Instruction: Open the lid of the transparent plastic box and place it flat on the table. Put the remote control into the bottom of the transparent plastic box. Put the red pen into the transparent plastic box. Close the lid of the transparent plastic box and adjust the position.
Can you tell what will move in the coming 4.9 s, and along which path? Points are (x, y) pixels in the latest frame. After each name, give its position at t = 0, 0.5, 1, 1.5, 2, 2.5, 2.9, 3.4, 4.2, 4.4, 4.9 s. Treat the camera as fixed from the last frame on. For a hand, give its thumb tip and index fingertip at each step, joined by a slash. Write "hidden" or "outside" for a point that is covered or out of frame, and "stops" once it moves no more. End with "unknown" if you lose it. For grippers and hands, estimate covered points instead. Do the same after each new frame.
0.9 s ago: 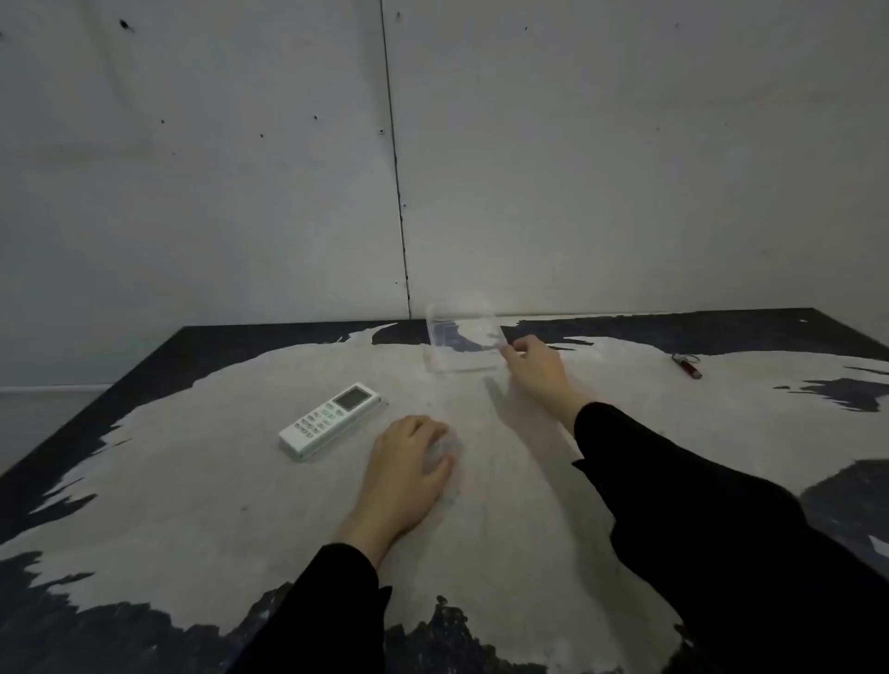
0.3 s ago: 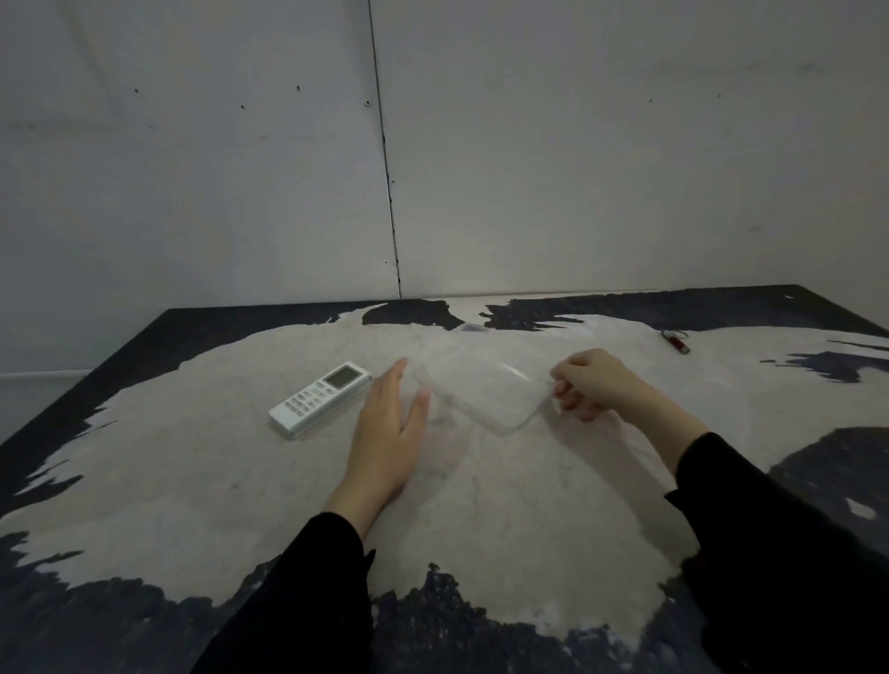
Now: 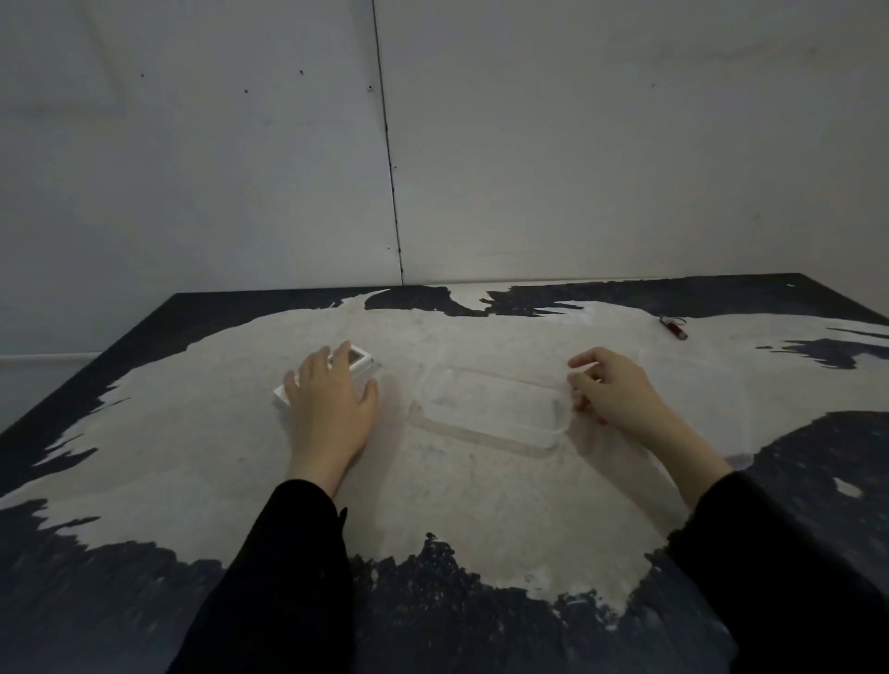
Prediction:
transparent plastic box: (492, 409) (485, 418) (491, 426) stops
transparent plastic lid: (692, 400) (692, 400) (692, 400) (692, 400) (692, 400) (692, 400) (692, 400) (692, 400) (642, 392) (503, 353) (489, 338)
white remote control: (325, 377) (400, 345) (472, 399) stops
small red pen with keychain: (674, 328) (674, 328) (674, 328) (676, 329) (662, 316) (501, 358) (502, 403) (507, 433) (511, 446) stops
left hand: (369, 380)/(346, 348) (393, 363)/(399, 333) (460, 410)/(477, 388) (459, 399)/(475, 393) (468, 398)/(477, 395) (483, 381)/(478, 355) (463, 413)/(480, 400) (451, 433)/(468, 421) (462, 390)/(476, 385) (460, 365)/(447, 313) (430, 335)/(416, 302)
right hand: (573, 373)/(569, 369) (547, 393)/(545, 361) (545, 392)/(545, 363) (670, 339)/(684, 320) (682, 321)/(675, 320) (522, 356)/(513, 353) (521, 402)/(513, 398) (519, 419)/(518, 420) (631, 364)/(640, 379) (559, 353)/(561, 355) (544, 352)/(557, 300)

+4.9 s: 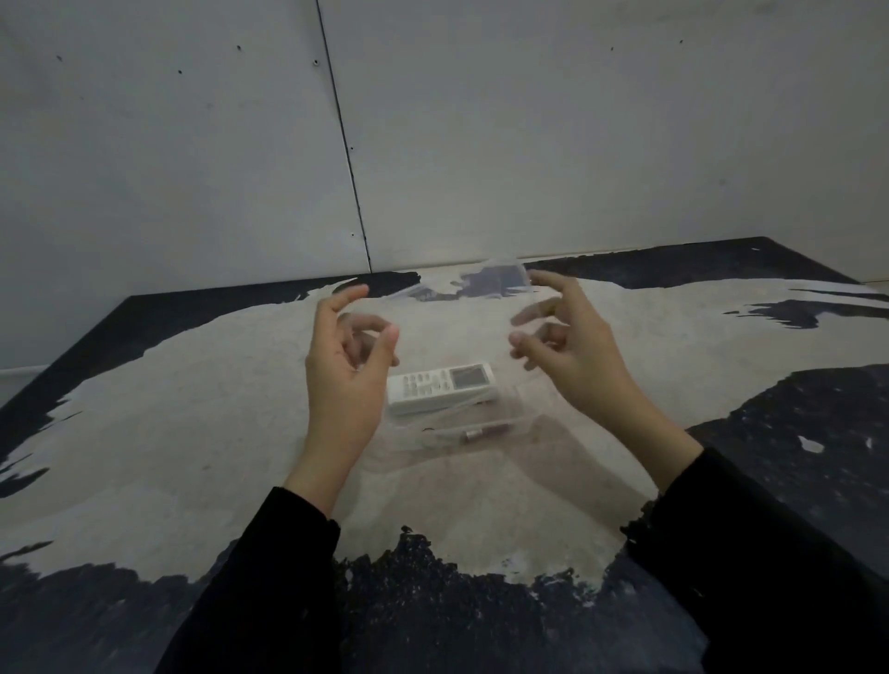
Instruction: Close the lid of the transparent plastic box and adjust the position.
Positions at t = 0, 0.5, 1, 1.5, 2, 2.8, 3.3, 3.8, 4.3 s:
transparent plastic box: (458, 414) (457, 411) (455, 413) (457, 410) (453, 411) (457, 407) (487, 368) (619, 272) (644, 256)
transparent plastic lid: (447, 324) (452, 386) (452, 393) (454, 390) (451, 389) (459, 391) (495, 352) (629, 250) (654, 236)
white remote control: (442, 388) (442, 388) (442, 388) (442, 388) (442, 388) (442, 388) (484, 349) (605, 264) (633, 246)
left hand: (391, 323)/(373, 289) (403, 366)/(416, 348) (423, 373)/(408, 346) (427, 362)/(420, 349) (416, 356)/(415, 343) (436, 367)/(436, 360) (484, 376)/(477, 387) (598, 307)/(594, 283) (622, 283)/(620, 253)
right hand: (511, 334)/(522, 279) (494, 389)/(498, 342) (490, 395)/(495, 353) (492, 389)/(495, 350) (447, 378)/(449, 341) (477, 365)/(479, 375) (538, 386)/(537, 373) (618, 302)/(628, 284) (647, 277)/(654, 256)

